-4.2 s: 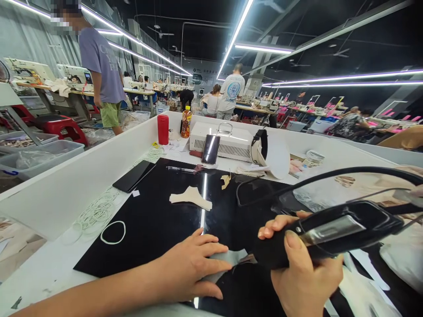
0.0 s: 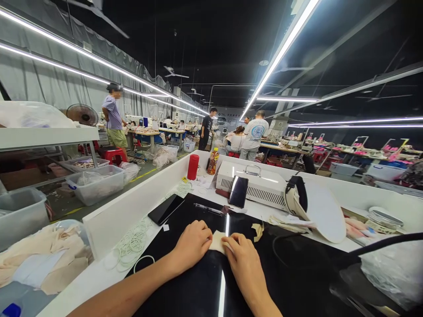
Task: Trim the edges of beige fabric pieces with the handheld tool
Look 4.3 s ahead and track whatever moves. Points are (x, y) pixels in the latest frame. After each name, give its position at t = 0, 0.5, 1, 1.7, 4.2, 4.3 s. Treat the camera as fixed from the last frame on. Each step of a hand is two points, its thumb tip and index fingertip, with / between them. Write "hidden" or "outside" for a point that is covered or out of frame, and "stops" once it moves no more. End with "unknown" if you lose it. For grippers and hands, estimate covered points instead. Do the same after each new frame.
thin translucent beige fabric piece: (217, 241) (227, 247) (221, 242) stops
left hand: (210, 241)/(212, 242) (215, 248)/(219, 251) outside outside outside outside

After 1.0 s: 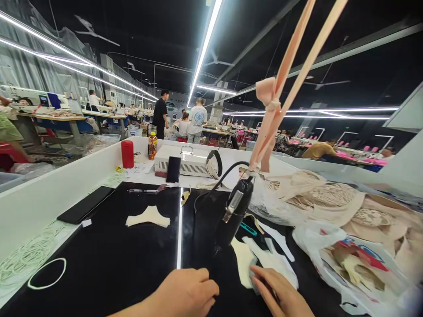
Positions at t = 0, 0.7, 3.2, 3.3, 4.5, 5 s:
thin translucent beige fabric piece: hidden (252, 274) (222, 286) (219, 288) (168, 278) (166, 272)
left hand: (207, 299)/(211, 297) (235, 297)/(233, 279) (213, 254)/(224, 278) (214, 256)/(221, 278) (168, 264)/(168, 262) (168, 254)/(170, 254)
right hand: (256, 281)/(250, 271) (249, 275)/(241, 273) unknown

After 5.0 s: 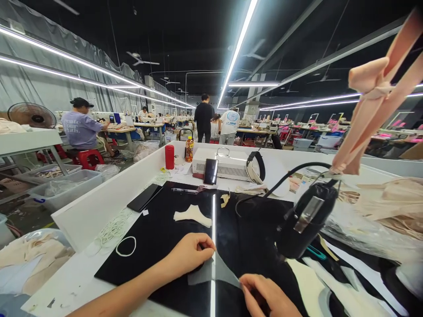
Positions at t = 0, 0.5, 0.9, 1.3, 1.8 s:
thin translucent beige fabric piece: (213, 271) (224, 274) (224, 269) stops
left hand: (214, 254)/(215, 254) (217, 261)/(224, 267) (217, 261)/(224, 261) stops

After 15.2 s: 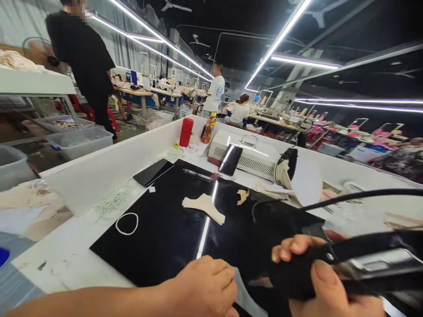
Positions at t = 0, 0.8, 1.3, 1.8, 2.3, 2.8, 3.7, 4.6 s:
black handheld hot-knife cutter: hidden (328, 248) (318, 244) (330, 248) (332, 250) (331, 250) (311, 239) (382, 283)
left hand: outside/(227, 288) (246, 315)/(233, 284) (242, 314)/(231, 284) (244, 313)/(232, 285) (243, 311)/(231, 283) (241, 310)/(229, 283) (241, 312)/(230, 284) (241, 316)/(236, 283)

